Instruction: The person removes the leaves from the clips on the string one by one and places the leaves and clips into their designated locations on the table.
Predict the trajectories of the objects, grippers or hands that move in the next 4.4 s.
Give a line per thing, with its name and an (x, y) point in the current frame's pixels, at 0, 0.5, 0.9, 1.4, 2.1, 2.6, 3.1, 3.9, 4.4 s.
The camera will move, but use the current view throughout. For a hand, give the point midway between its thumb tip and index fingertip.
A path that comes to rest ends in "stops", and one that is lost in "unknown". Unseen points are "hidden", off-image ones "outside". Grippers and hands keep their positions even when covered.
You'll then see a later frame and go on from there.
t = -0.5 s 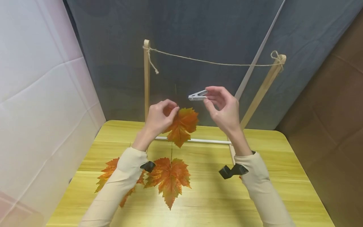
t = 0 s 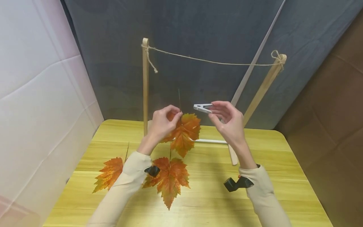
orange maple leaf: (183, 132) (188, 140) (192, 148) (200, 159) (207, 167) (210, 170) (213, 173) (213, 176) (213, 178)
pale blue-gray clothespin: (202, 108) (212, 122) (217, 132) (224, 141) (235, 159) (246, 173) (248, 188) (248, 192) (248, 192)
left hand: (174, 114) (178, 121) (182, 127) (191, 136) (198, 145) (201, 148) (204, 151) (203, 153) (204, 155)
right hand: (203, 110) (212, 125) (216, 135) (222, 143) (233, 161) (243, 176) (245, 188) (245, 194) (245, 193)

